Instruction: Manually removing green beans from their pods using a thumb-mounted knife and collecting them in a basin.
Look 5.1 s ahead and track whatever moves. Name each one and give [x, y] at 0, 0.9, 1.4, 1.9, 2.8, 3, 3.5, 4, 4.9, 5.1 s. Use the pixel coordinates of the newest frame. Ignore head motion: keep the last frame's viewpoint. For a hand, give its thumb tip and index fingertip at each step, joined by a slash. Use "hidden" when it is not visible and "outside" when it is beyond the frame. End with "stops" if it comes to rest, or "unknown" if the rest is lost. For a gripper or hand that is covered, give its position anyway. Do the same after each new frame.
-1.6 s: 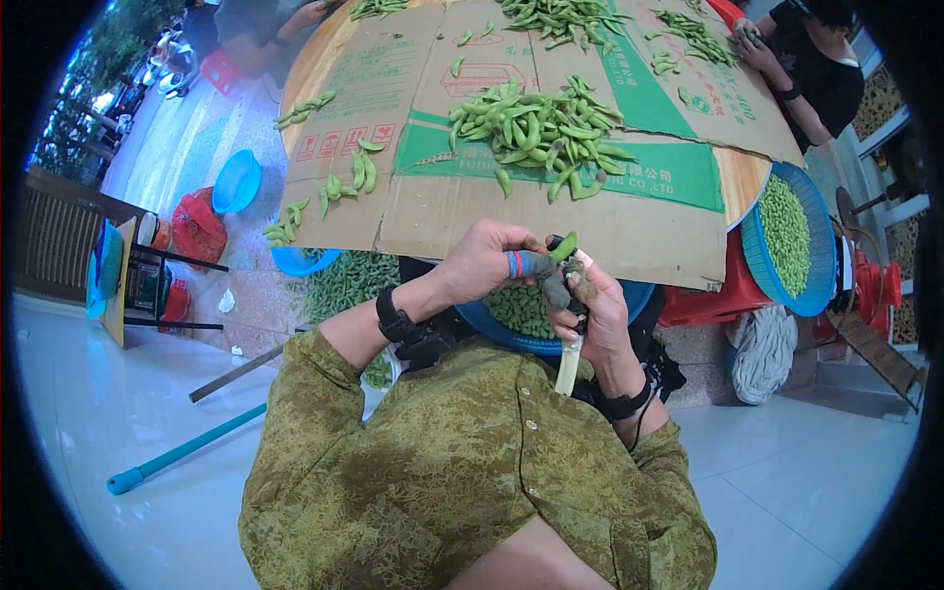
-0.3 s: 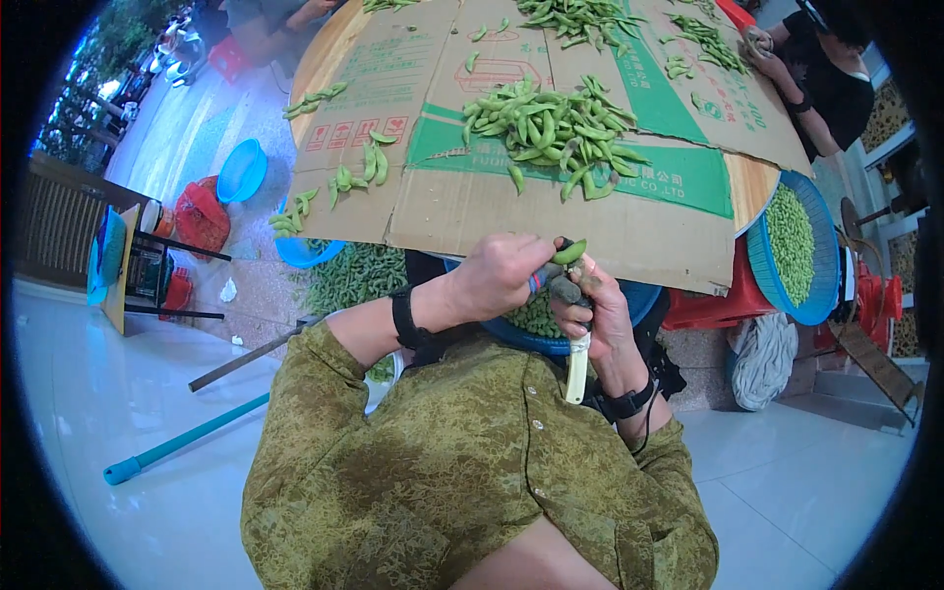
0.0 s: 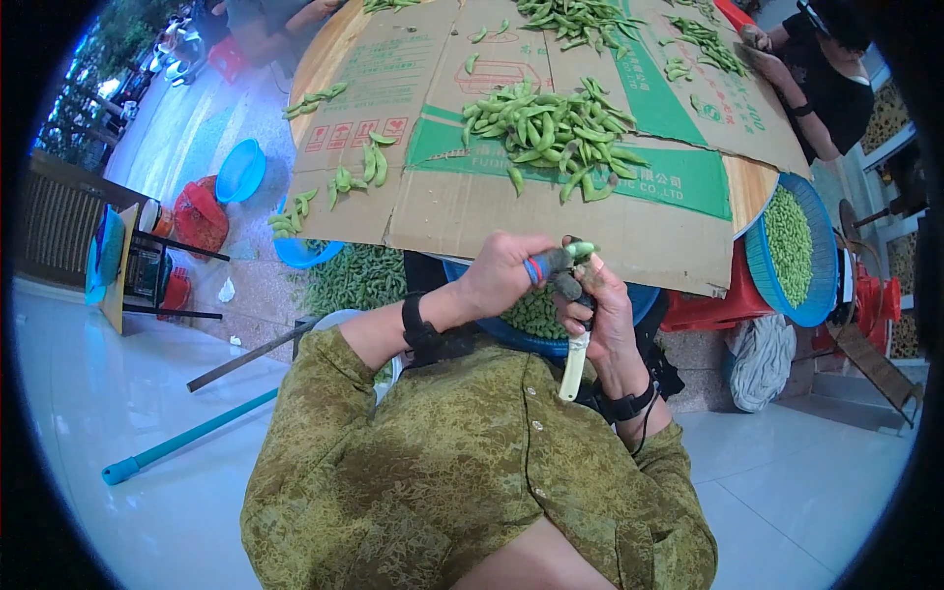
green bean pod: [580, 251] [564, 274] [557, 278] [521, 283] hidden hidden hidden hidden hidden hidden
green bean pod: [516, 178] [516, 178] [516, 178] [516, 178] [530, 191] [560, 246] [564, 262] [563, 275] [507, 307] hidden
left hand: [553, 267]/[563, 256] [534, 307]/[546, 286] [531, 305]/[541, 282] [495, 307]/[505, 287] [518, 198]/[514, 187] [542, 252]/[544, 251] [547, 272]/[554, 268] [550, 263]/[558, 265] [483, 308]/[483, 301] [421, 290]/[416, 287]
right hand: [584, 267]/[566, 243] [559, 289]/[579, 260] [565, 291]/[576, 266] [575, 305]/[576, 284] [576, 285]/[557, 273] [581, 274]/[568, 251] [569, 284]/[560, 250] [567, 292]/[566, 257] [575, 303]/[578, 282] [577, 308]/[583, 290]

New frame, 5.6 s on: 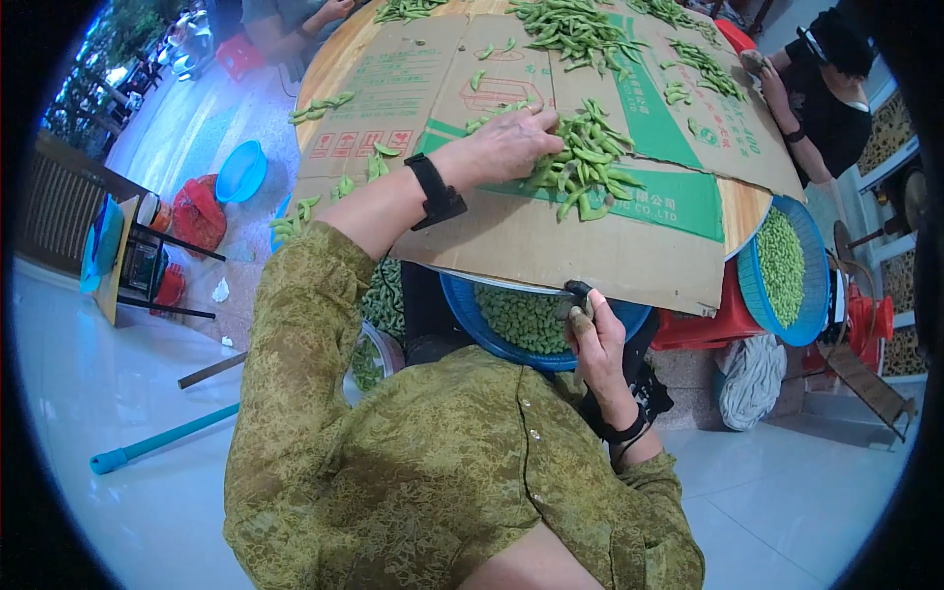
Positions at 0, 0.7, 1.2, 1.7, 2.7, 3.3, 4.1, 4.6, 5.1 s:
green bean pod: hidden [583, 267] [576, 274] [583, 291] [570, 283] [558, 310] hidden hidden hidden
green bean pod: hidden hidden hidden hidden hidden hidden hidden [525, 196] [557, 266]
left hand: [532, 156]/[545, 152] [562, 274]/[560, 279] [551, 283]/[561, 282] [559, 284]/[560, 297] [550, 296]/[557, 289] [533, 331]/[547, 321] [497, 180]/[502, 172] [507, 209]/[508, 196] [529, 281]/[538, 276]
right hand: [574, 313]/[571, 288] [587, 289]/[569, 261] [586, 292]/[568, 264] [595, 302]/[570, 281] [566, 294]/[583, 274] [566, 315]/[575, 296] [558, 314]/[568, 302] [575, 293]/[559, 281] [568, 289]/[549, 261]

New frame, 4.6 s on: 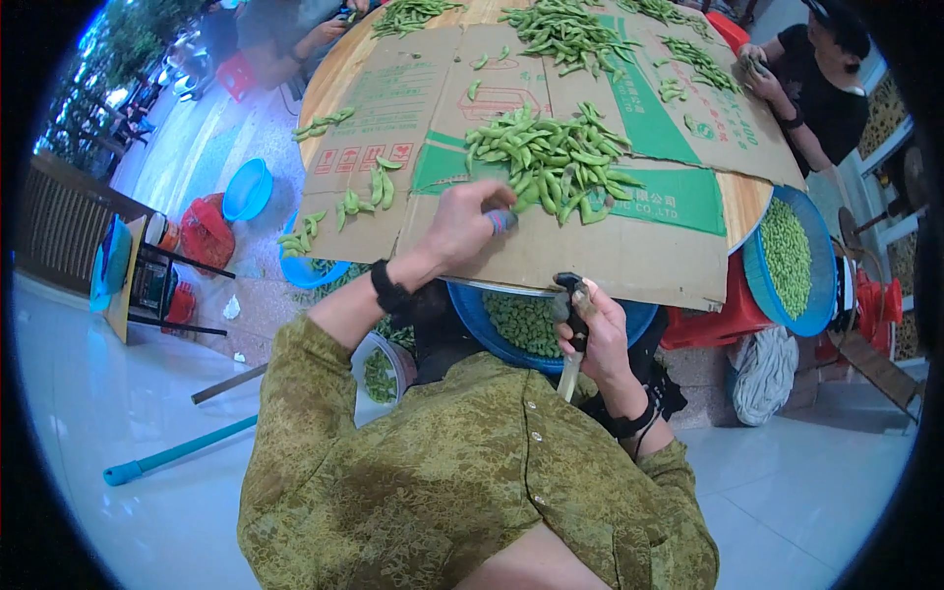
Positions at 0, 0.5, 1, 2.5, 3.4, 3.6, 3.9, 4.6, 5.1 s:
green bean pod: [524, 202] [558, 269] [562, 277] [568, 279] [573, 301] [573, 303] [583, 314] hidden hidden
left hand: [507, 216]/[507, 203] [532, 286]/[540, 280] [536, 286]/[544, 278] [544, 297]/[549, 285] [547, 325]/[544, 315] [547, 331]/[544, 320] [547, 354]/[547, 345] [400, 326]/[400, 317] [496, 193]/[491, 183]
right hand: [578, 295]/[561, 284] [570, 291]/[551, 264] [568, 296]/[553, 272] [559, 294]/[580, 265] [573, 318]/[580, 300] [571, 315]/[582, 294] [584, 320]/[585, 300] [574, 334]/[578, 315] [564, 319]/[566, 309]

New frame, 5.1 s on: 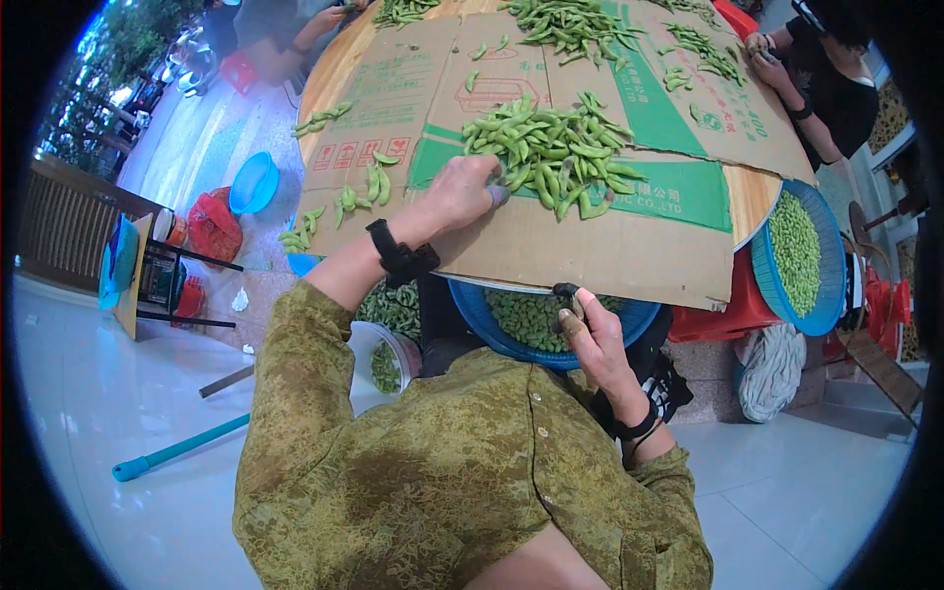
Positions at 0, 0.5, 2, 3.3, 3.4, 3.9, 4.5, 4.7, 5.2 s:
green bean pod: hidden [558, 244] [571, 254] [567, 293] [565, 296] [545, 302] [551, 289] stops
left hand: [494, 186]/[490, 176] [538, 255]/[542, 250] [549, 265]/[558, 266] [546, 286]/[552, 297] [545, 286]/[548, 301] [539, 288]/[545, 300] [546, 295]/[558, 289] [551, 301]/[559, 295] [544, 297]/[553, 297]
right hand: [563, 316]/[566, 306] [583, 283]/[566, 254] [582, 272]/[562, 244] [569, 302]/[573, 276] [568, 305]/[572, 287] [569, 304]/[569, 295] [574, 305]/[573, 298] [570, 304]/[569, 295] [567, 312]/[561, 295]

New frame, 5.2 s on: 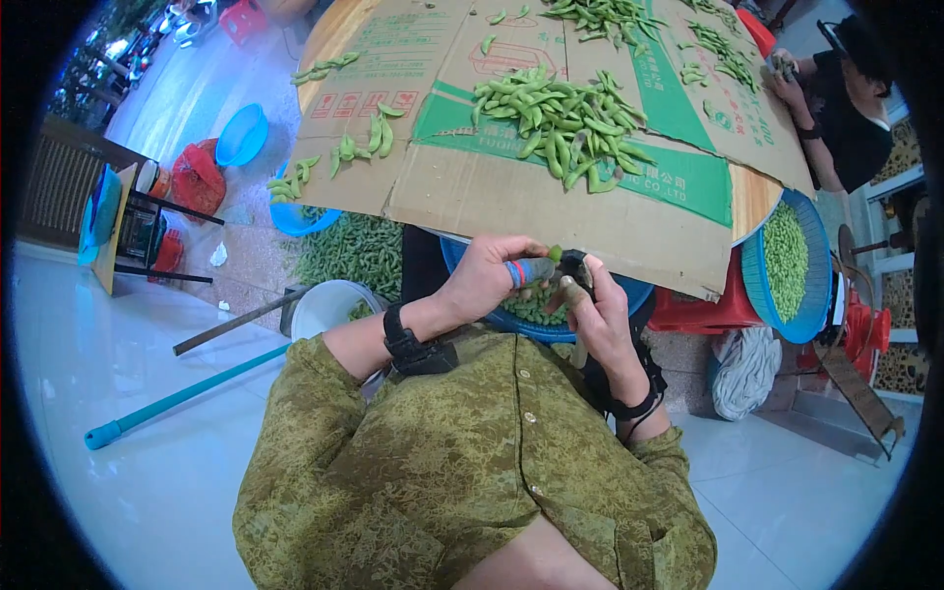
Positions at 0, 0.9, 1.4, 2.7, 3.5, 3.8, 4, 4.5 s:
green bean pod: [555, 254] [563, 264] [561, 274] hidden hidden hidden hidden hidden
left hand: [545, 266]/[553, 267] [551, 263]/[559, 262] [545, 260]/[553, 278] [444, 273]/[441, 261] [525, 176]/[530, 176] [548, 243]/[554, 232] [548, 251]/[550, 249] [556, 257]/[560, 257]
right hand: [566, 284]/[561, 266] [561, 285]/[559, 248] [568, 275]/[557, 265] [568, 278]/[568, 280] [577, 263]/[554, 256] [573, 261]/[556, 242] [568, 269]/[552, 249] [574, 269]/[561, 239]

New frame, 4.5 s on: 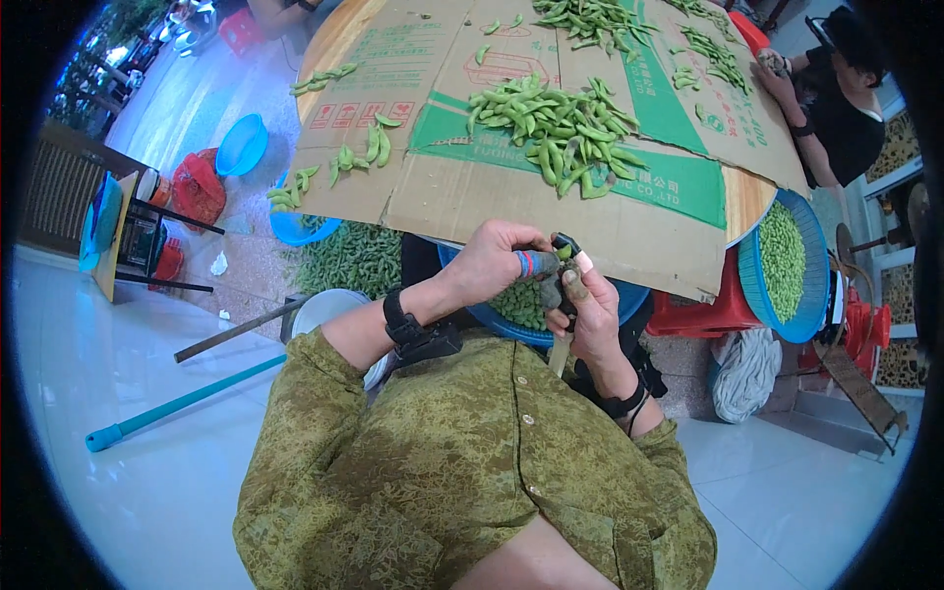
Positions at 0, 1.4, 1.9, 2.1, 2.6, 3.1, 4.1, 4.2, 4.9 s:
small knife with pale handle: [563, 339] hidden hidden hidden hidden [588, 339] [572, 338] [572, 338] [579, 325]
green bean pod: [563, 252] [576, 262] [593, 287] [582, 285] [514, 283] hidden hidden hidden hidden
green bean pod: hidden hidden hidden hidden hidden hidden [570, 252] [571, 253] [584, 267]
left hand: [551, 262]/[555, 262] [566, 263]/[574, 276] [579, 291]/[583, 300] [572, 291]/[577, 301] [502, 289]/[502, 289] [534, 182]/[541, 171] [559, 256]/[564, 250] [559, 257]/[565, 250] [560, 260]/[563, 259]
right hand: [569, 274]/[555, 245] [534, 327]/[529, 311] [515, 358]/[508, 337] [513, 359]/[507, 340] [539, 344]/[533, 329] [571, 289]/[563, 260] [573, 275]/[567, 239] [572, 277]/[568, 241] [581, 275]/[576, 265]

